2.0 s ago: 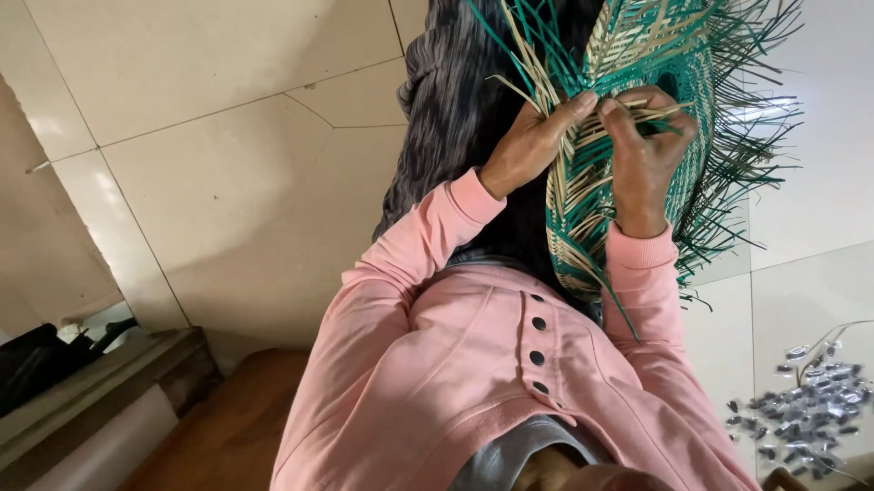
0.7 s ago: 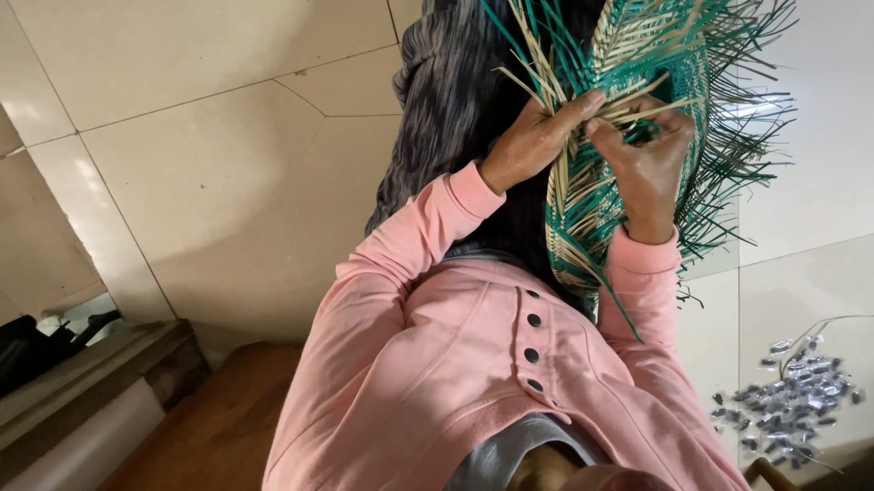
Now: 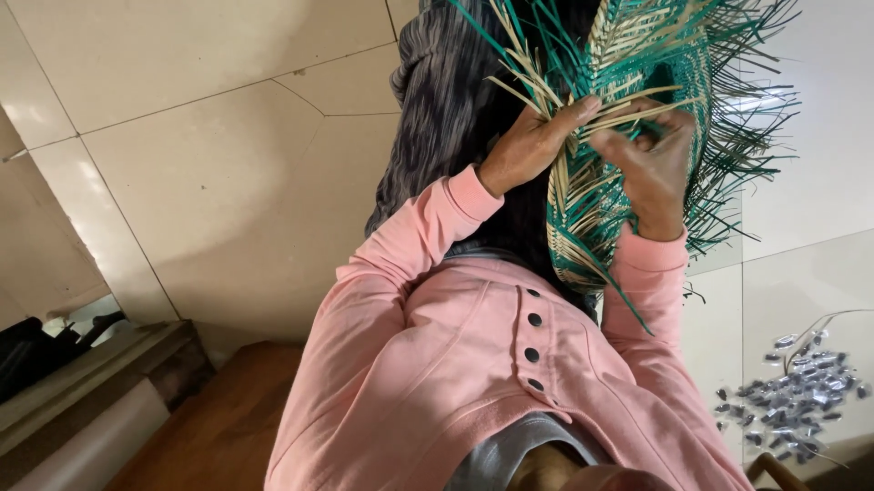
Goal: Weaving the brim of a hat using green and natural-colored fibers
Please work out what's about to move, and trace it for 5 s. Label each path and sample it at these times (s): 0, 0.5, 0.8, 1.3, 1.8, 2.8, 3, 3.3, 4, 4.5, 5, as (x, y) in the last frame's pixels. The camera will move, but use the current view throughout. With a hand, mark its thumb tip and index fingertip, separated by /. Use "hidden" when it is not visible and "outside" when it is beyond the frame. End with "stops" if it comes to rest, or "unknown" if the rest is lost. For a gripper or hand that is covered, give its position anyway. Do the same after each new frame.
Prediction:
left hand: (587, 110)/(599, 103) (588, 129)/(602, 105) (580, 120)/(592, 112) (579, 125)/(594, 132) (586, 111)/(603, 122) (589, 116)/(604, 118) (587, 114)/(601, 124) (583, 114)/(600, 112) (585, 110)/(598, 113) (578, 116)/(596, 113) (582, 119)/(598, 121)
right hand: (600, 140)/(650, 114) (598, 112)/(603, 121) (620, 128)/(655, 113) (599, 129)/(602, 124) (595, 129)/(629, 110) (597, 129)/(600, 123) (600, 125)/(606, 120) (605, 144)/(613, 123) (577, 149)/(591, 133) (589, 138)/(591, 134) (605, 134)/(594, 132)

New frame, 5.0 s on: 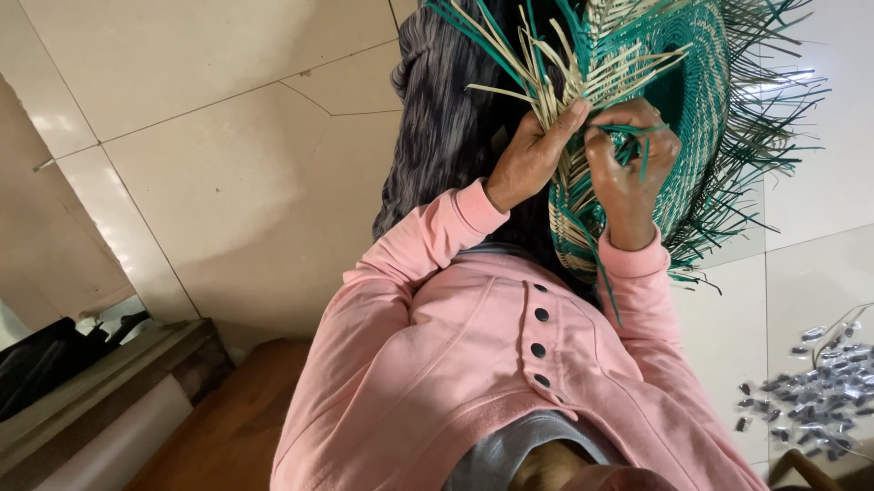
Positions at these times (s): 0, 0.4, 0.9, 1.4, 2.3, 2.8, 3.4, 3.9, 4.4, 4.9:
green and natural woven straw hat: (655, 113) (656, 113) (666, 110) (672, 114) (680, 109) (691, 109) (699, 120) stops
left hand: (579, 111)/(597, 112) (575, 109)/(593, 107) (590, 111)/(597, 142) (591, 121)/(604, 126) (603, 118)/(616, 90) (613, 120)/(634, 117) (618, 126)/(636, 127) (610, 117)/(628, 133) (602, 132)/(617, 137) (607, 130)/(614, 140)
right hand: (602, 125)/(591, 124) (595, 124)/(590, 127) (599, 128)/(597, 127) (623, 115)/(622, 117) (619, 133)/(626, 130) (642, 122)/(644, 127) (608, 161)/(630, 152) (625, 146)/(627, 145) (633, 141)/(634, 138) (617, 146)/(639, 148)

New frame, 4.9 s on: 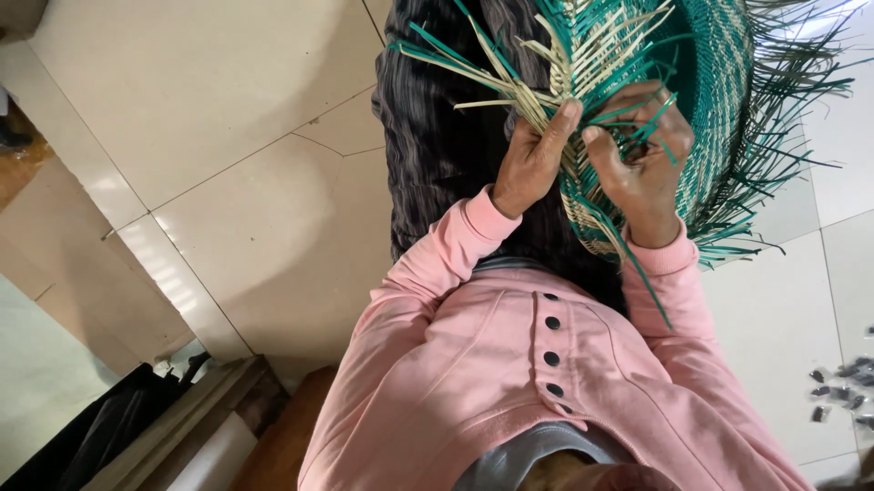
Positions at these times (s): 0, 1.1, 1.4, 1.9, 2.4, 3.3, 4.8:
green and natural woven straw hat: (665, 90) (658, 82) (653, 79) (654, 76) (646, 75) stops
left hand: (571, 114)/(586, 122) (568, 117)/(585, 97) (561, 106)/(587, 115) (571, 112)/(589, 117) (567, 95)/(580, 116) (566, 95)/(576, 121) (561, 97)/(576, 108)
right hand: (583, 129)/(605, 126) (580, 142)/(620, 142) (571, 131)/(594, 129) (590, 101)/(594, 111) (581, 118)/(585, 109) (575, 127)/(581, 113) (601, 75)/(603, 72)

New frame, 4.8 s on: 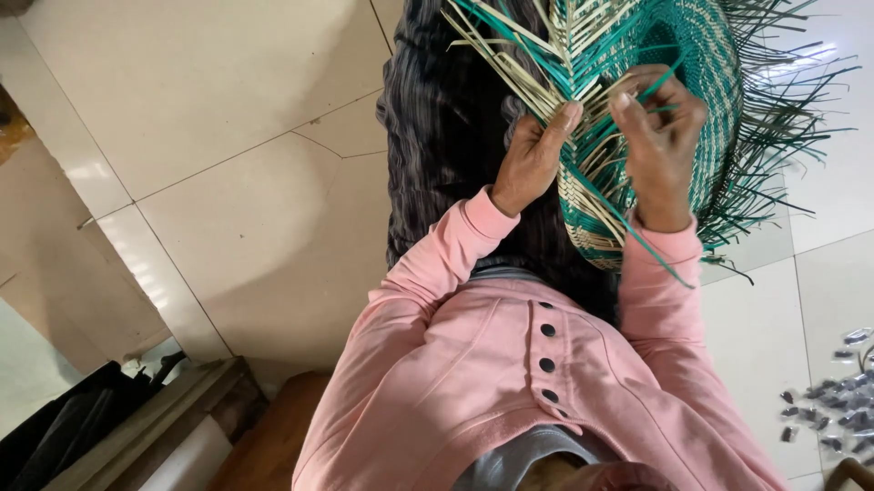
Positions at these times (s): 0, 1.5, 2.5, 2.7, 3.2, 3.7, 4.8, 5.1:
left hand: (572, 113)/(584, 125) (586, 123)/(586, 153) (583, 125)/(563, 169) (581, 125)/(566, 163) (579, 129)/(581, 155) (582, 137)/(575, 163) (582, 139)/(559, 173) (579, 135)/(567, 171)
right hand: (614, 94)/(615, 91) (593, 139)/(598, 130) (590, 131)/(596, 129) (595, 117)/(609, 119) (588, 129)/(595, 127) (589, 139)/(596, 131) (599, 136)/(600, 132) (587, 149)/(595, 142)

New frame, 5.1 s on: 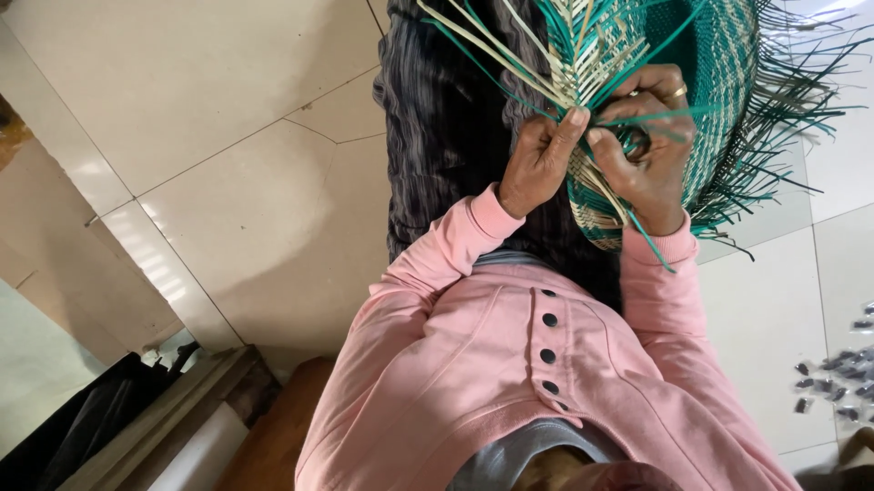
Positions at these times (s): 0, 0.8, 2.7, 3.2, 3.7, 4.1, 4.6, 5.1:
green and natural woven straw hat: (668, 75) (669, 75) (648, 145) (645, 146) (643, 127) (648, 113) (654, 106) (653, 102)
left hand: (580, 119)/(569, 156) (583, 129)/(571, 154) (582, 231)/(584, 213) (577, 218)/(577, 227) (571, 213)/(567, 174) (559, 182)/(559, 163) (564, 158)/(559, 131) (561, 105)/(574, 94)
right hand: (588, 133)/(597, 125) (608, 109)/(618, 104) unknown

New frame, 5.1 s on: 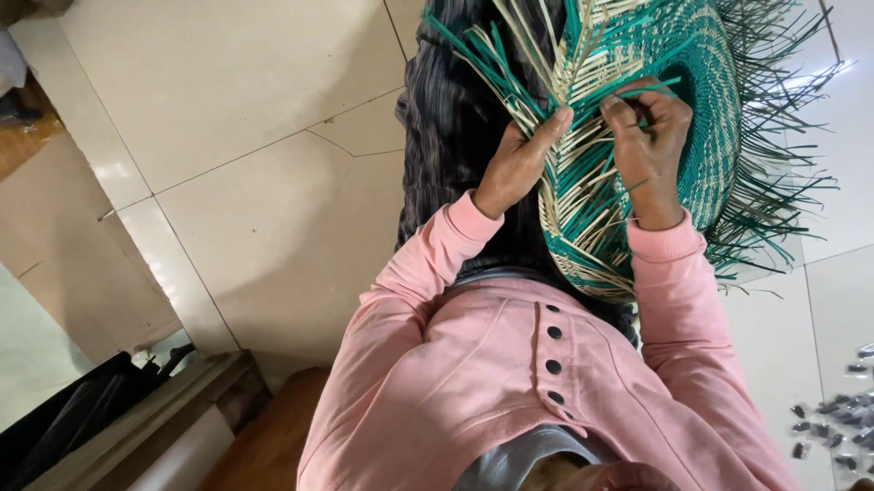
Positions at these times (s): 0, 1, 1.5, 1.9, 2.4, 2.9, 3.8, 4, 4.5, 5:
green and natural woven straw hat: (646, 123) (647, 102) (616, 98) (610, 95) (607, 98) (624, 100) (634, 97) (637, 98) (644, 102) (645, 98)
left hand: (563, 121)/(574, 112) (591, 129)/(592, 103) (567, 131)/(573, 139) (569, 135)/(574, 117) (562, 133)/(574, 154) (582, 148)/(585, 114) (582, 143)/(583, 108) (584, 138)/(586, 102) (582, 150)/(582, 117) (577, 133)/(590, 148)
right hand: (612, 104)/(608, 104) (589, 153)/(614, 146) (565, 138)/(567, 138) (564, 141)/(569, 137) (569, 138)/(569, 140) (585, 140)/(590, 143) (578, 137)/(588, 136) (582, 123)/(582, 128) (572, 147)/(583, 140) (583, 143)/(588, 139)

